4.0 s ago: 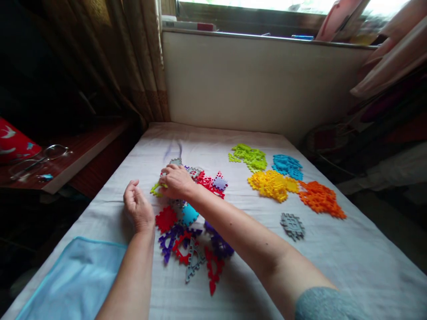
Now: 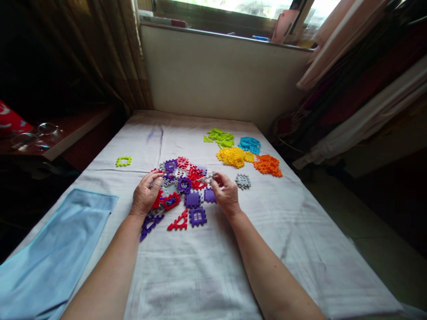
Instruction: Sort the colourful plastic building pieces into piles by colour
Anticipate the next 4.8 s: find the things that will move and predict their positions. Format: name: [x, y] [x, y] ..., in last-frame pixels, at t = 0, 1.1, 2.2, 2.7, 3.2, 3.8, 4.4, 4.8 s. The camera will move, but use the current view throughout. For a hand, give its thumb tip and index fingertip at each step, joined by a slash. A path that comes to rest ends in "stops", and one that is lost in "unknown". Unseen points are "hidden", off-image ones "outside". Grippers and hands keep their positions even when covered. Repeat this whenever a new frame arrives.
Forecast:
grey triangle piece: [206, 178] [243, 181] [243, 181] hidden hidden hidden hidden hidden
grey solid square piece: hidden hidden [164, 193] [234, 168] [246, 178] stops
grey solid square piece: hidden hidden hidden [171, 192] [171, 192] [171, 192] [168, 192] [186, 182]
left hand: [161, 178]/[163, 176] [162, 183]/[162, 176] [150, 177]/[153, 175] [152, 178]/[154, 176] stops
right hand: [213, 180]/[212, 175] [217, 182]/[212, 177] [185, 187]/[182, 187] [242, 165]/[240, 166] [254, 175]/[252, 177] [218, 174]/[216, 174] [169, 202]/[172, 191] [189, 188]/[192, 180]

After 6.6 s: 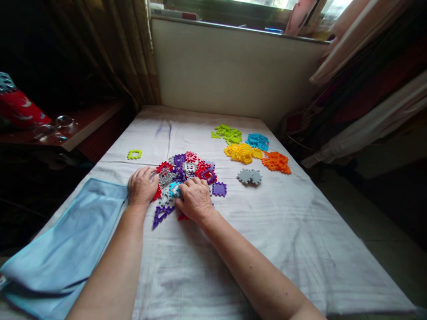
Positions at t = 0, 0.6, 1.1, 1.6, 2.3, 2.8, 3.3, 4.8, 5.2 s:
grey window square piece: [175, 189] [242, 169] [239, 176] [241, 176] [241, 176] hidden hidden hidden hidden
grey toothed piece: [166, 199] [166, 199] [166, 199] [166, 199] [164, 200] [230, 164] [254, 174] [262, 177] [262, 177]
grey lattice square piece: hidden hidden hidden hidden [166, 178] [166, 178] [166, 178] [179, 179] [197, 184]
left hand: [156, 175]/[156, 170] [156, 175]/[156, 171] [156, 176]/[156, 172] [156, 176]/[158, 172] [155, 176]/[157, 172] [156, 176]/[158, 172] [157, 175]/[158, 172] [180, 176]/[178, 174] [196, 184]/[196, 183]
right hand: [178, 198]/[181, 195] [239, 169]/[240, 162] [242, 168]/[239, 164] [174, 199]/[171, 198] [166, 199]/[166, 199] [227, 172]/[226, 171] [259, 176]/[259, 177] [216, 178]/[214, 175] [200, 188]/[199, 188]

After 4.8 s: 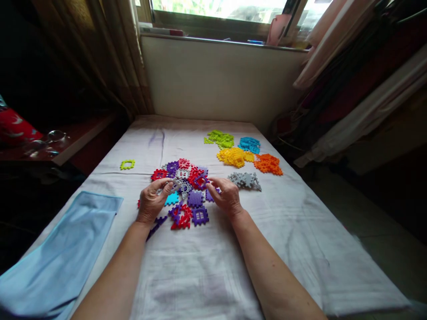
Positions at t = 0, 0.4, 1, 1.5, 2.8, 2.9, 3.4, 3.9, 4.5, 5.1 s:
grey lattice square piece: [171, 187] [189, 191] [237, 186] [243, 189] [243, 191] [243, 191] [243, 191] hidden hidden hidden
grey open frame piece: hidden [162, 186] [160, 188] [159, 187] [249, 177] [259, 179] [254, 183] [251, 186] [255, 190] [255, 190]
left hand: [171, 184]/[171, 182] [188, 191]/[188, 190] [163, 189]/[156, 182] [159, 189]/[156, 185] [183, 191]/[180, 184] [181, 190]/[176, 183] [183, 193]/[173, 184] [181, 194]/[176, 186] [182, 195]/[184, 190] [185, 194]/[189, 191]
right hand: [208, 184]/[206, 181] [192, 195]/[191, 194] [242, 189]/[242, 192] [249, 188]/[249, 189] [253, 176]/[250, 176] [267, 176]/[263, 178] [263, 182]/[261, 180] [260, 179]/[256, 176] [211, 188]/[206, 181] [195, 192]/[194, 190]

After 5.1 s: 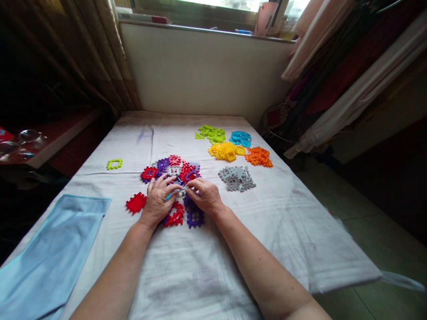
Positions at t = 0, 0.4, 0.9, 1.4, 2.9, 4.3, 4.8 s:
grey toothed square piece: [182, 189] [245, 170] [240, 178] [238, 177] hidden hidden hidden
grey solid square piece: hidden hidden hidden hidden [214, 173] [240, 182] [240, 182]
left hand: [176, 191]/[180, 188] [171, 190]/[174, 179] [166, 188]/[168, 179] [152, 182]/[151, 178] [211, 172]/[209, 174] [174, 164]/[172, 168] [230, 175]/[229, 173]
right hand: [186, 188]/[185, 187] [250, 165]/[246, 162] [248, 170]/[244, 167] [248, 170]/[246, 164] [250, 165]/[243, 165] [256, 170]/[252, 167] [260, 169]/[256, 165]

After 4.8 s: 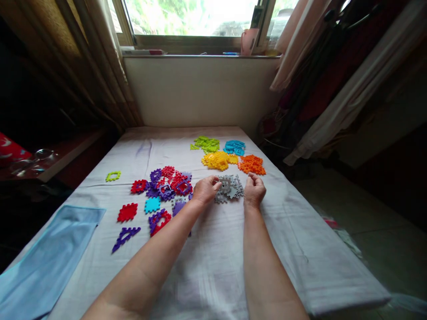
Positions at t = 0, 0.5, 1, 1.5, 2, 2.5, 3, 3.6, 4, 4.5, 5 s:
heap of red, purple and grey pieces: [163, 196] [163, 197] [164, 193] [161, 189] [162, 187] [161, 181] stops
pile of grey pieces: [229, 188] [232, 187] [247, 189] stops
grey window square piece: hidden hidden hidden hidden hidden hidden [173, 181] [175, 182] [186, 176] [234, 185] [230, 184]
left hand: [220, 184]/[220, 182] [197, 225]/[198, 204] [188, 209]/[190, 200] [157, 214]/[151, 196] [161, 203]/[150, 185] [137, 175]/[139, 172] [155, 181]/[157, 177] [156, 183]/[159, 181] [160, 186]/[162, 184] [159, 185]/[161, 184] [135, 179]/[130, 175]
right hand: [250, 178]/[247, 173] [206, 189]/[208, 183] [225, 183]/[226, 178] [211, 189]/[215, 178] [177, 202]/[183, 180] [183, 186]/[180, 182] [177, 191]/[176, 183] [177, 187]/[178, 185] [191, 172]/[190, 174] [240, 177]/[240, 180] [183, 180]/[191, 170]

